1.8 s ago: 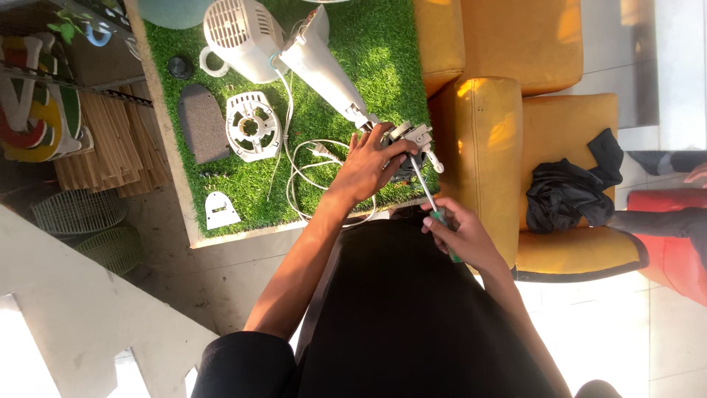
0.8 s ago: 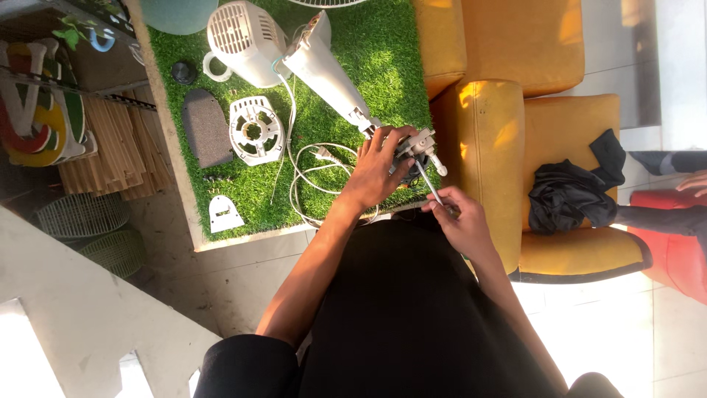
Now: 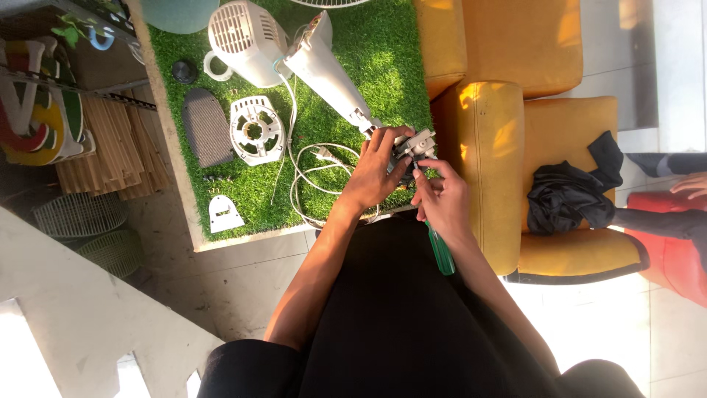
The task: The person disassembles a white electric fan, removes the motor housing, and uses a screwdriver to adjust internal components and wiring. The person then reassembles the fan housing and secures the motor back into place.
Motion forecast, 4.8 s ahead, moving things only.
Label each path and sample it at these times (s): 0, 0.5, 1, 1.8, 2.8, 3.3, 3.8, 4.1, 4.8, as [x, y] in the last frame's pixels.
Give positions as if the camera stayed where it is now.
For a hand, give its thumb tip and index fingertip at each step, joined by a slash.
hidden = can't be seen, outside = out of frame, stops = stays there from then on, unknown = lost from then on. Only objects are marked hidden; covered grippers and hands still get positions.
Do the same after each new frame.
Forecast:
green-handled screwdriver: [432, 230] [436, 227] [435, 222] [424, 185] [430, 191] [434, 194] [441, 192] [443, 194] [495, 170]
small dark screw: hidden hidden hidden hidden hidden [410, 171] [412, 168] [414, 168] [413, 143]
left hand: [409, 163]/[411, 133] [406, 159]/[408, 130] [401, 161]/[414, 140] [386, 179]/[410, 141] [404, 181]/[406, 165] [404, 174]/[405, 163] [404, 173]/[407, 161] [407, 173]/[408, 163] [432, 159]/[406, 136]
right hand: [413, 174]/[417, 165] [414, 175]/[414, 166] [414, 178]/[415, 165] [401, 178]/[417, 157] [404, 188]/[418, 164] [409, 181]/[415, 165] [415, 178]/[414, 169] [415, 174]/[413, 169] [480, 134]/[483, 127]

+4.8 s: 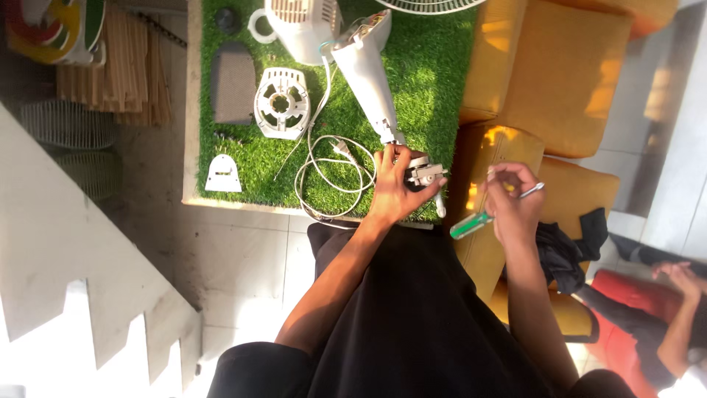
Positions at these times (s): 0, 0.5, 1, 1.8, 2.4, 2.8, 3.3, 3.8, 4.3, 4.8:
green-handled screwdriver: [492, 213] [465, 147] [470, 157] [447, 153] [358, 67] [352, 68] [368, 124] [415, 228] [476, 218] [503, 239]
white fan neck with motor: [382, 119] [393, 122] [398, 127] [283, 254] [253, 293] [240, 286] [243, 259] [303, 172] [411, 169] [442, 151]
small dark screw: [422, 163] [426, 148] [432, 152] [411, 137] hidden hidden hidden hidden hidden hidden
left hand: [438, 185]/[421, 156] [416, 156]/[395, 142] [399, 107]/[390, 103] [265, 272]/[290, 238] [236, 314]/[256, 269] [224, 307]/[248, 265] [235, 276]/[266, 253] [293, 166]/[310, 158] [415, 136]/[416, 131] [451, 124]/[443, 123]
right hand: [489, 176]/[494, 171] [432, 146]/[431, 145] [438, 156]/[438, 151] [419, 134]/[418, 130] [348, 83]/[346, 80] [346, 75]/[344, 73] [354, 129]/[349, 123] [394, 211]/[395, 201] [435, 227]/[439, 209] [496, 238]/[498, 213]

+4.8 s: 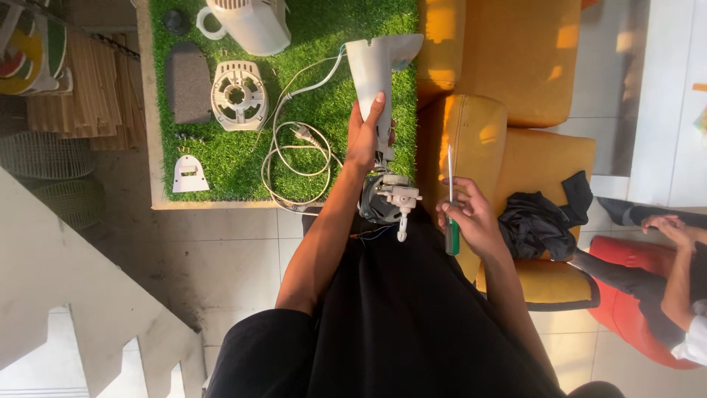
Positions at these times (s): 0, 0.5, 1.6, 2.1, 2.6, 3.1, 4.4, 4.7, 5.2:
green-handled screwdriver: [451, 207] [440, 197] [397, 168] [393, 164] [388, 164] [390, 168] [396, 167] [395, 168] [390, 164]
white fan neck with motor: [380, 127] [372, 113] [357, 110] [356, 110] [354, 109] [360, 113] stops
left hand: [380, 97]/[379, 100] [381, 86]/[370, 87] [356, 84]/[362, 83] [356, 85]/[362, 84] [354, 86]/[360, 84] [354, 95]/[348, 85] [368, 174]/[351, 131] stops
right hand: [443, 206]/[444, 182] [430, 193]/[427, 175] [406, 174]/[392, 170] [401, 172]/[390, 166] [398, 173]/[388, 167] [399, 173]/[388, 169] [404, 166]/[412, 156] [408, 176]/[401, 160] [402, 168]/[401, 149]

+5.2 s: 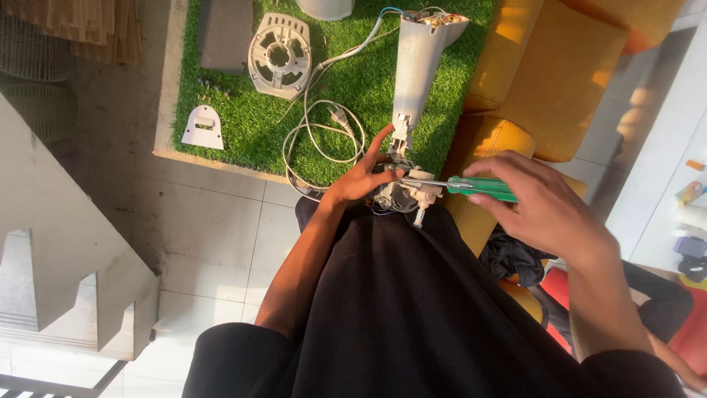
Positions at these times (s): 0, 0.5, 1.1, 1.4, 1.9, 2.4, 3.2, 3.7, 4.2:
green-handled screwdriver: [455, 185] [458, 184] [459, 184] [450, 182] [431, 168] [434, 166] [439, 165] [443, 169] [446, 170]
left hand: [402, 176]/[393, 124] [403, 177]/[394, 125] [404, 177]/[395, 126] [399, 172]/[390, 125] [382, 163]/[378, 129] [389, 176]/[397, 165] stops
right hand: [470, 193]/[471, 171] [476, 187]/[480, 166] [482, 189]/[481, 165] [474, 172]/[475, 154] [442, 176]/[444, 158] [449, 172]/[446, 146] [450, 181]/[457, 159] [452, 184]/[453, 156] [459, 175]/[460, 160]

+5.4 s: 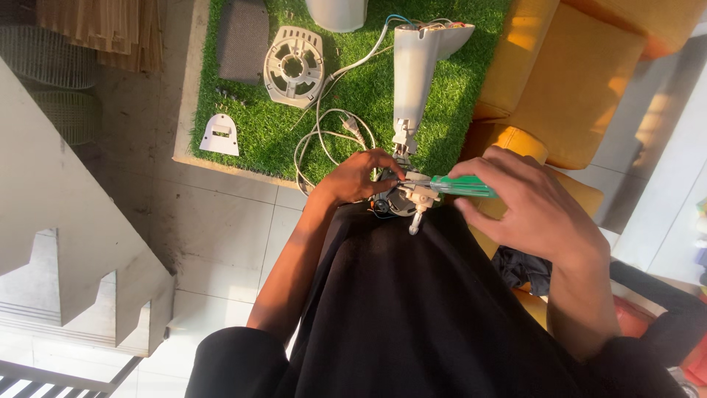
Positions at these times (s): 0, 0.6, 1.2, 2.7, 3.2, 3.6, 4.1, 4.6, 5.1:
right hand: [462, 205]/[460, 178] [460, 196]/[464, 173] [459, 200]/[461, 175] [457, 200]/[459, 167] [453, 191]/[451, 168] [452, 202]/[454, 175] [455, 201]/[458, 173] [460, 181]/[466, 156] [462, 198]/[459, 168]

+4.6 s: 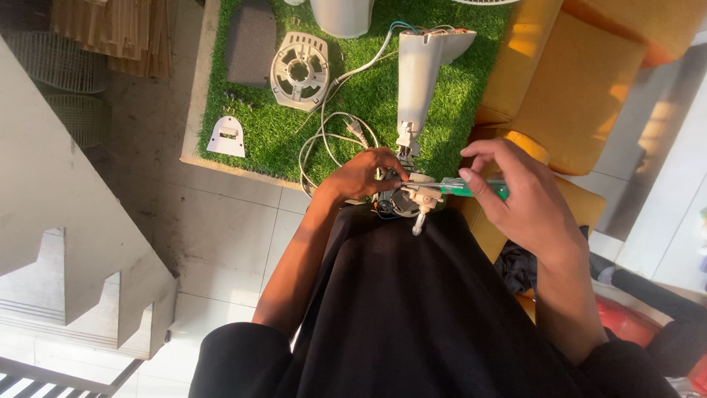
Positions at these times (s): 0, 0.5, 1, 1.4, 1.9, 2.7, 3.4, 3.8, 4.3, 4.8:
green-handled screwdriver: [452, 186] [454, 187] [454, 191] [453, 187] [457, 211] [468, 207] [473, 199] [462, 191] [464, 185] [459, 183]
white fan neck with motor: [412, 123] [414, 123] [415, 141] [415, 141] [415, 141] [415, 141] [415, 141] [411, 124] [408, 121] [408, 118]
left hand: [401, 187]/[407, 178] [400, 186]/[406, 178] [504, 221]/[499, 193] outside outside outside [455, 205]/[470, 192] [395, 212]/[393, 175] [399, 207]/[393, 180] [398, 187]/[399, 174]
right hand: [461, 177]/[466, 153] [463, 194]/[459, 163] [456, 200]/[452, 172] [460, 198]/[455, 175] [462, 217]/[455, 195] [475, 209]/[482, 178] [467, 201]/[468, 173] [479, 185]/[488, 177] [483, 181]/[491, 169] [475, 180]/[483, 170]

